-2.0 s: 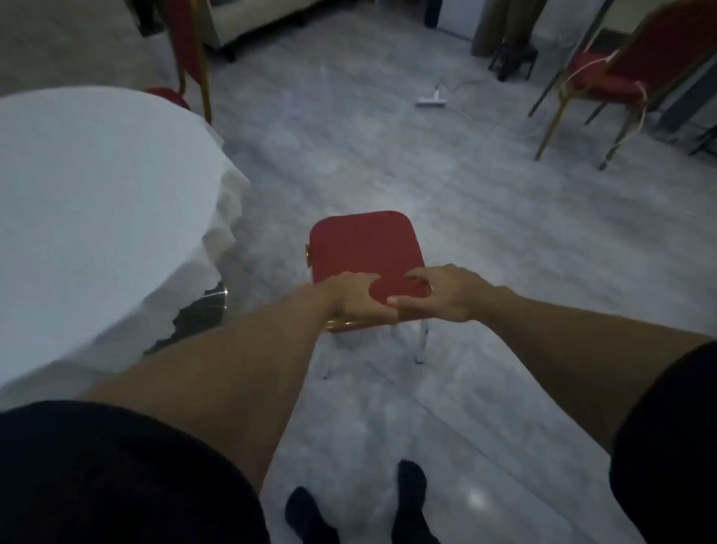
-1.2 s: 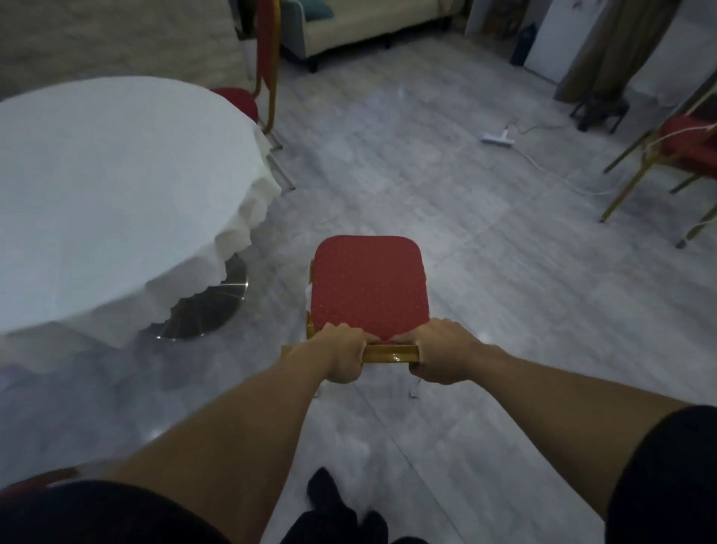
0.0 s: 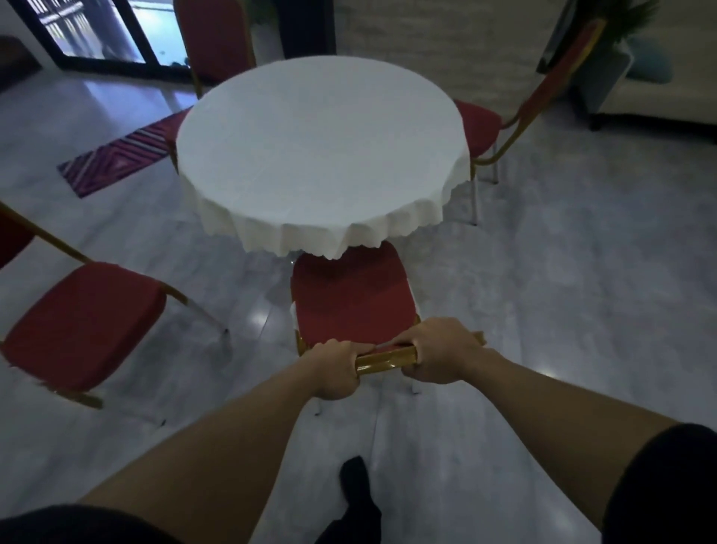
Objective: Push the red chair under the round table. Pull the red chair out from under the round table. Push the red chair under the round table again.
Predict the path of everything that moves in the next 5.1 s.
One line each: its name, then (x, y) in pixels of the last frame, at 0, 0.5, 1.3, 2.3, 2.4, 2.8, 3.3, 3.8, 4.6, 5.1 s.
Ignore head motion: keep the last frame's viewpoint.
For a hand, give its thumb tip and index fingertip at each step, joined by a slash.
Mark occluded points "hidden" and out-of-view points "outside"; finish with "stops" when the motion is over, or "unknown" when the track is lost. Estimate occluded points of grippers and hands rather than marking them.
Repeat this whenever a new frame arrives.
red chair with gold frame: (354, 314) (350, 289) (382, 281) stops
left hand: (354, 374)/(381, 353) (330, 295)/(363, 287) (515, 111)/(488, 108) (658, 8)/(623, 14) (662, 2)/(627, 6) outside outside (640, 0)/(596, 8) (586, 48)/(584, 46) (587, 42)/(584, 46)
right hand: (403, 362)/(392, 357) (375, 286)/(371, 286) (528, 115)/(528, 129) (665, 0)/(661, 18) outside/(665, 8) outside outside (635, 8)/outside (587, 41)/(584, 44) (574, 31)/(575, 34)

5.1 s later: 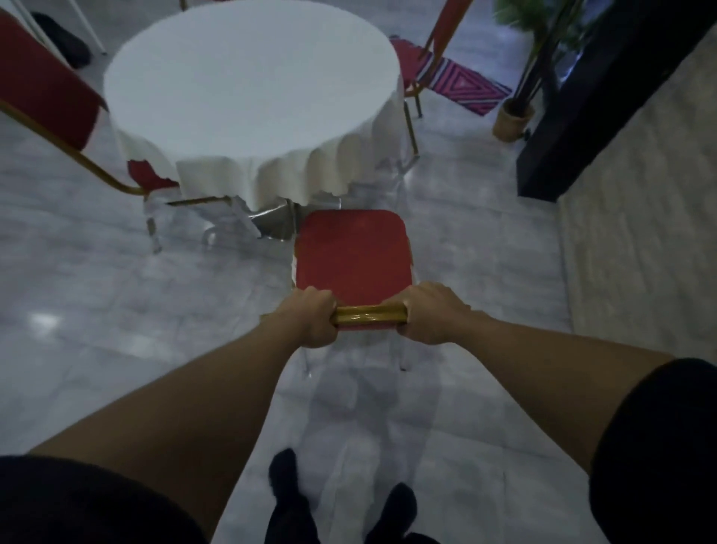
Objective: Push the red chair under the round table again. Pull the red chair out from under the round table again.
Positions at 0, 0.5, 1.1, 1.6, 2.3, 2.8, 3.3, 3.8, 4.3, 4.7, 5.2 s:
red chair with gold frame: (353, 275) (334, 256) (318, 211) (398, 65) stops
red chair with gold frame: (421, 62) (421, 62) (421, 62) (421, 62) (421, 62) (421, 62) (421, 62) (421, 62) (417, 20) (408, 39) (387, 42)
left hand: (329, 326)/(329, 326) (331, 296)/(353, 280) (313, 199)/(336, 195) (396, 111)/(371, 126) (492, 8)/(469, 13) outside outside outside outside outside outside
right hand: (399, 323)/(386, 325) (396, 276)/(396, 279) (363, 182)/(351, 184) (404, 108)/(406, 115) outside/(502, 8) outside outside outside outside outside outside

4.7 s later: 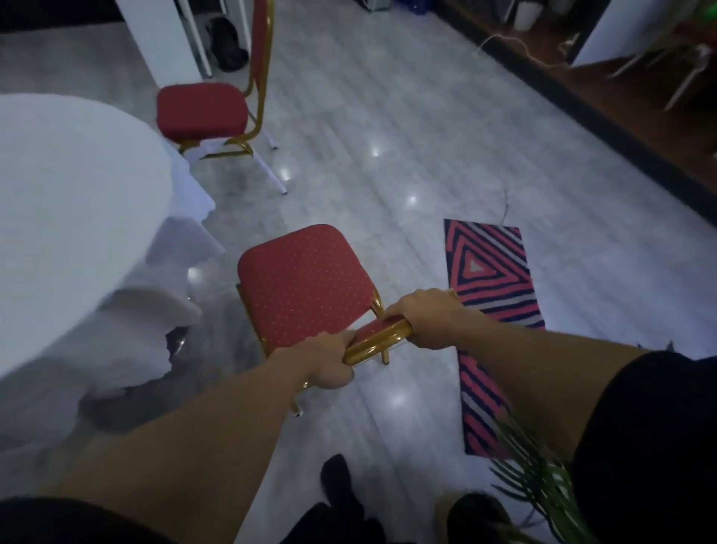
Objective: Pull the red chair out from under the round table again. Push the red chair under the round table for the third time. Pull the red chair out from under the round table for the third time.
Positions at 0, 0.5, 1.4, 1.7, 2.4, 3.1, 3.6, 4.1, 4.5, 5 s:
red chair with gold frame: (319, 303) (299, 282) (267, 295) (273, 299) (267, 305) (219, 301) (242, 316) (242, 316) (242, 316) hidden
left hand: (345, 374)/(360, 356) (319, 325)/(329, 291) (355, 286)/(338, 257) (381, 267)/(359, 244) (371, 260)/(347, 243) (257, 265)/(247, 245) (266, 154)/(245, 184) (271, 52)/(243, 67) (277, 14)/(258, 21) outside
right hand: (402, 323)/(382, 322) (377, 286)/(362, 295) (370, 233)/(361, 252) (379, 218)/(370, 236) (365, 212)/(361, 225) (269, 216)/(258, 228) (267, 172)/(237, 171) (279, 48)/(259, 45) (281, 4)/(268, 2) outside

